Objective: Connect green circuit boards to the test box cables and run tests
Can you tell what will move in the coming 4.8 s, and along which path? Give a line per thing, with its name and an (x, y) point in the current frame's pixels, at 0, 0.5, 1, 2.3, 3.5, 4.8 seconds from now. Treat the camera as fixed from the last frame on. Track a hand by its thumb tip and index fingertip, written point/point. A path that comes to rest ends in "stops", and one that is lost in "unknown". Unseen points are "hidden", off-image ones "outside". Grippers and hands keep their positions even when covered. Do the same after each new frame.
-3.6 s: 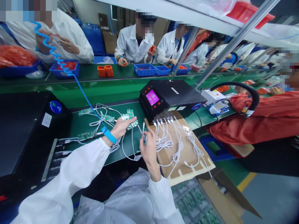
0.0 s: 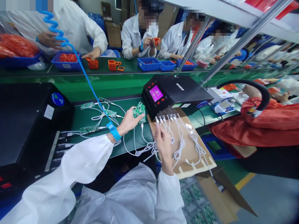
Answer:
green circuit boards (handful): (139, 110) (145, 116) (147, 116) (147, 116) (144, 116) (137, 112)
green circuit board: (142, 118) (149, 121) (151, 119) (151, 118) (149, 120) (145, 120)
white test cable: (146, 138) (144, 138) (143, 139) (143, 142) (141, 143) (138, 133)
left hand: (145, 115)/(140, 110) (150, 119)/(146, 117) (149, 120)/(149, 116) (148, 120)/(149, 115) (145, 119)/(145, 115) (141, 114)/(139, 112)
right hand: (157, 126)/(153, 124) (154, 120)/(153, 117) (155, 118)/(154, 117) (154, 116)/(153, 116) (148, 125)/(150, 123) (143, 131)/(143, 129)

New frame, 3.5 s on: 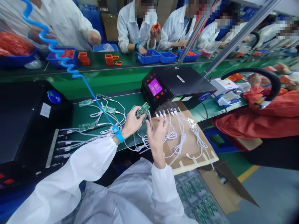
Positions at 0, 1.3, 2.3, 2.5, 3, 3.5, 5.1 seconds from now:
green circuit boards (handful): (142, 111) (135, 107) (144, 115) (144, 116) (145, 120) (146, 121) (154, 122)
green circuit board: hidden hidden (142, 130) (142, 129) (143, 131) (149, 129) (158, 124)
white test cable: (140, 138) (138, 129) hidden hidden hidden hidden hidden
white test cable: hidden hidden (155, 147) (158, 142) (161, 136) (156, 136) (159, 148)
left hand: (143, 114)/(143, 110) (139, 110)/(137, 107) (153, 117)/(150, 118) (155, 118)/(150, 119) (157, 120)/(151, 123) (157, 122)/(149, 121) (159, 126)/(157, 119)
right hand: (146, 120)/(149, 119) (142, 126)/(142, 124) (157, 151)/(154, 149) (163, 148)/(161, 146) (162, 139)/(160, 139) (158, 141)/(157, 140) (171, 127)/(169, 125)

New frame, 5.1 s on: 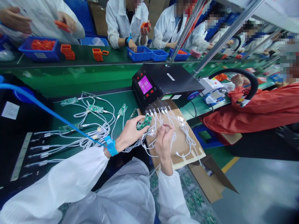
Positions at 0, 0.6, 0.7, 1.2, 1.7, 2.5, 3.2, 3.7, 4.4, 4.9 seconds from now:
green circuit boards (handful): (144, 122) (148, 127) (148, 127) (148, 129) (148, 131) (146, 126) (148, 126) (148, 115) (143, 121) (158, 126)
green circuit board: (148, 123) (152, 126) (152, 126) (153, 128) (153, 129) (153, 128) (155, 128) (152, 118) (144, 130) (149, 120)
white test cable: (149, 148) (149, 150) (149, 150) (149, 152) (150, 152) (151, 150) (150, 150) (145, 138) stops
white test cable: hidden hidden hidden hidden hidden hidden hidden (146, 149) (154, 153) (164, 147)
left hand: (149, 126)/(147, 118) (151, 130)/(154, 121) (151, 130)/(154, 121) (152, 131)/(155, 123) (151, 133)/(157, 126) (157, 129)/(155, 121) (155, 128)/(156, 124) (150, 118)/(152, 115) (150, 119)/(149, 117) (161, 123)/(161, 118)
right hand: (161, 126)/(159, 124) (158, 125)/(156, 122) (158, 125)/(156, 123) (158, 124)/(157, 123) (157, 124)/(156, 124) (160, 126)/(158, 126) (160, 126)/(157, 125) (157, 121)/(157, 119) (154, 156)/(153, 155) (163, 152)/(161, 151)

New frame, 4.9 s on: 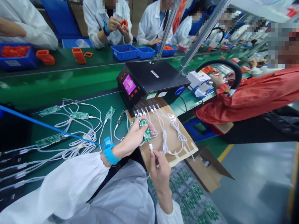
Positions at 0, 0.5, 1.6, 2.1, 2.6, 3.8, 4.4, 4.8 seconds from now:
green circuit boards (handful): (144, 128) (145, 129) (141, 124) (144, 129) (146, 130) (152, 136) (151, 138) (153, 139)
green circuit board: (148, 134) (149, 136) (148, 135) (151, 133) (154, 133) (160, 135) (159, 137) (160, 137)
white test cable: (151, 149) (150, 148) (151, 147) (154, 158) (152, 160) (153, 155) stops
left hand: (147, 124)/(147, 119) (150, 125)/(148, 120) (149, 120)/(144, 116) (151, 127)/(151, 123) (152, 128)/(153, 124) (157, 137)/(161, 133) (157, 138)/(163, 133) (159, 140)/(165, 136)
right hand: (152, 154)/(149, 153) (151, 154)/(147, 153) (152, 152)/(149, 150) (161, 163)/(157, 156) (155, 175)/(152, 175) (165, 136)/(164, 134) stops

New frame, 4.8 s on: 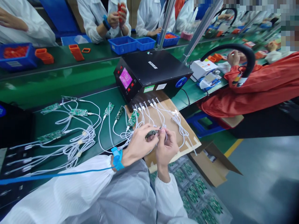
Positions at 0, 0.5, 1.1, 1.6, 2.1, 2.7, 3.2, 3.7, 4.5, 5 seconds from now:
green circuit boards (handful): (150, 134) (144, 130) (141, 120) (155, 130) (159, 129) (158, 131) (160, 130) (163, 130) (166, 132) (173, 140)
green circuit board: (156, 132) (155, 133) (148, 130) stops
white test cable: hidden hidden (166, 134) (173, 147) (168, 143) (167, 142) (168, 142) (169, 142) (176, 149) (175, 152)
left hand: (157, 135)/(163, 131) (151, 129)/(151, 123) (151, 121)/(148, 118) (159, 125)/(157, 123) (163, 125)/(159, 123) (160, 127)/(159, 124) unknown
right hand: (163, 130)/(161, 129) (164, 128)/(162, 127) (164, 137)/(163, 130) (171, 147)/(169, 142) (168, 144)/(168, 138) (167, 145)/(167, 142) unknown

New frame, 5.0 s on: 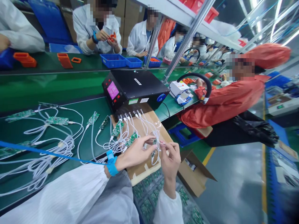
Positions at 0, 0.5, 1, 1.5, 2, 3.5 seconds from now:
green circuit boards (handful): (154, 148) (158, 145) (159, 148) (158, 150) (158, 151) (157, 155)
white test cable: (156, 161) (153, 160) (155, 161) (154, 162) (155, 163) (153, 168)
left hand: (157, 145)/(159, 137) (162, 148)/(163, 140) (164, 142)/(164, 142) (164, 142)/(163, 143) (164, 143)/(162, 145) (166, 148)/(161, 148)
right hand: (161, 145)/(160, 142) (162, 146)/(163, 142) (163, 146)/(163, 145) (163, 146)/(163, 145) (163, 147)/(162, 146) (162, 150)/(160, 148)

